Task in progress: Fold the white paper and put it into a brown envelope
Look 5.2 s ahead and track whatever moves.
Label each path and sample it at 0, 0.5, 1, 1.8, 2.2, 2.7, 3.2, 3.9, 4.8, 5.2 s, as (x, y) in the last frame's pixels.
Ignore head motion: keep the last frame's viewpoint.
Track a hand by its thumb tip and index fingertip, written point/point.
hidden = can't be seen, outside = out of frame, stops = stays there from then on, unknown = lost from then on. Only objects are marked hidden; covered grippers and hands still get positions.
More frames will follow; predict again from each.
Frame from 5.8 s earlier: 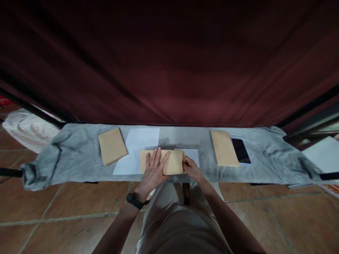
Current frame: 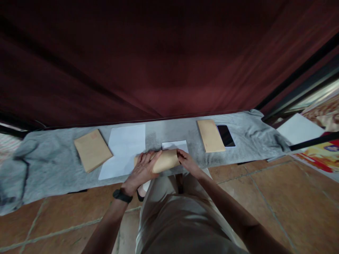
brown envelope: (158, 162) (158, 161) (147, 158) (143, 158) (147, 157) (148, 158) (150, 157) (157, 155) (163, 154) (167, 148)
folded white paper: (175, 147) (175, 147) (178, 148) (182, 146) (190, 147) (190, 152) (193, 153) (193, 150) (191, 147) (198, 142)
left hand: (157, 173)/(161, 153) (162, 171)/(164, 149) (153, 166)/(152, 145) (148, 167)/(146, 147) (151, 166)/(151, 146) (153, 166)/(155, 147) (155, 165)/(156, 146) (160, 164)/(163, 145) (167, 163)/(170, 144) (170, 161)/(164, 148)
right hand: (177, 157)/(171, 155) (178, 155)/(172, 151) (185, 150)/(189, 145) (188, 148)/(188, 147) (196, 148)/(195, 150) (194, 152)/(190, 150) (195, 154)/(189, 151) (186, 149)/(187, 156) (178, 152)/(178, 156) (183, 147)/(181, 154)

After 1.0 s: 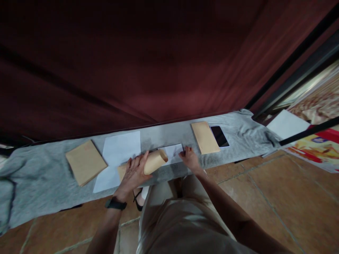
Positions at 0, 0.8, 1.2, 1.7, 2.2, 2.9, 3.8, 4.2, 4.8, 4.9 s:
brown envelope: (144, 165) (139, 166) (143, 164) (144, 165) (146, 164) (153, 162) (159, 160) (163, 154) (162, 151) (162, 151)
folded white paper: (172, 154) (176, 151) (183, 152) (183, 157) (186, 158) (186, 154) (185, 151) (190, 147) hidden hidden
left hand: (150, 173)/(148, 152) (145, 174)/(141, 154) (148, 174)/(147, 153) (150, 173)/(151, 153) (152, 172)/(152, 153) (157, 171)/(159, 151) (164, 169)/(165, 149) (166, 167)/(159, 154) (175, 162)/(173, 164) (174, 163)/(172, 163)
right hand: (181, 154)/(185, 149) (184, 152)/(184, 151) (192, 152)/(190, 153) (189, 155)/(186, 153) (191, 157)/(185, 155) (182, 153)/(183, 160) (174, 157)/(174, 161) (179, 151)/(178, 158) (178, 155)/(174, 159) (178, 154)/(175, 158)

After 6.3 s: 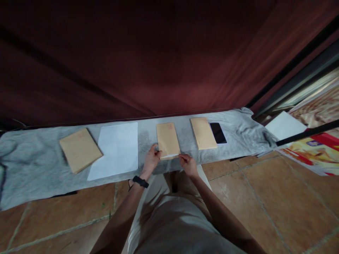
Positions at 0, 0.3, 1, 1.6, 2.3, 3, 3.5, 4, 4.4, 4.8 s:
left hand: (162, 152)/(159, 146) (167, 159)/(165, 148) (168, 158)/(166, 150) (166, 157)/(166, 151) (167, 157)/(167, 153) (171, 162)/(174, 156) (165, 164)/(166, 157) (170, 162)/(172, 155) stops
right hand: (181, 158)/(177, 158) (180, 159)/(176, 158) (181, 160)/(176, 158) (178, 155)/(175, 153) (180, 156)/(175, 154) (177, 158)/(173, 153) (178, 161)/(174, 155) (175, 159)/(170, 154) (175, 159)/(170, 153) (175, 147)/(171, 141)

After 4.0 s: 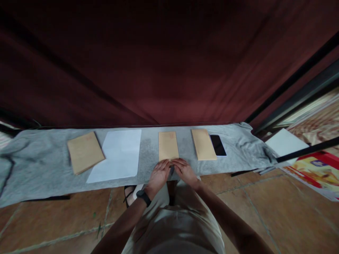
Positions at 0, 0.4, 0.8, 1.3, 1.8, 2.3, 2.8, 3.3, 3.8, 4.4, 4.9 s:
left hand: (169, 170)/(172, 164) (169, 171)/(170, 165) (168, 171)/(170, 164) (167, 171)/(171, 163) (167, 169)/(171, 164) (167, 175)/(171, 167) (170, 177)/(172, 169) (164, 166)/(167, 165) (163, 165)/(165, 165) (163, 164)/(165, 164) (168, 170)/(171, 164)
right hand: (175, 167)/(170, 162) (175, 168)/(170, 161) (176, 155)/(172, 150) (175, 144)/(174, 139) (174, 168)/(170, 164) (176, 165)/(172, 165) (176, 166)/(173, 165) (176, 165)/(173, 165) (177, 163)/(175, 163) stops

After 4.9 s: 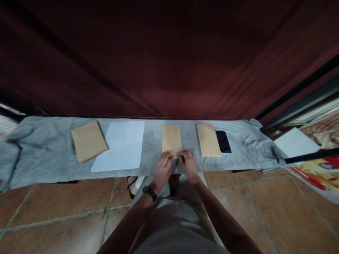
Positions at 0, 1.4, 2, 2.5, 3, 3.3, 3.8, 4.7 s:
brown envelope: (172, 140) (172, 141) (172, 142) (172, 142) (171, 141) (173, 140) (179, 137) (173, 144)
left hand: (171, 164)/(174, 158) (172, 169)/(173, 159) (170, 168)/(170, 158) (166, 165)/(166, 158) (167, 157)/(162, 148) (171, 155)/(170, 150) (171, 154)/(170, 155) (163, 160)/(163, 155)
right hand: (181, 157)/(179, 156) (178, 168)/(176, 158) (177, 167)/(176, 157) (180, 166)/(180, 157) (180, 166)/(180, 157) (179, 163)/(179, 156) (179, 158)/(174, 162) (173, 171)/(171, 162)

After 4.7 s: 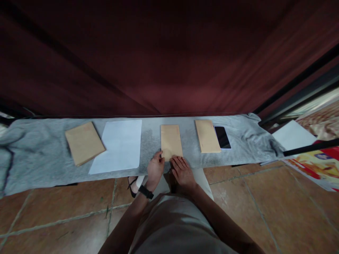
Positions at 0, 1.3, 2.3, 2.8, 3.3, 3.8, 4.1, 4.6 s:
left hand: (162, 159)/(162, 153) (173, 172)/(174, 161) (170, 171)/(172, 161) (171, 170)/(173, 160) (166, 170)/(173, 161) (165, 171)/(173, 161) (166, 171)/(173, 161) (170, 170)/(174, 160)

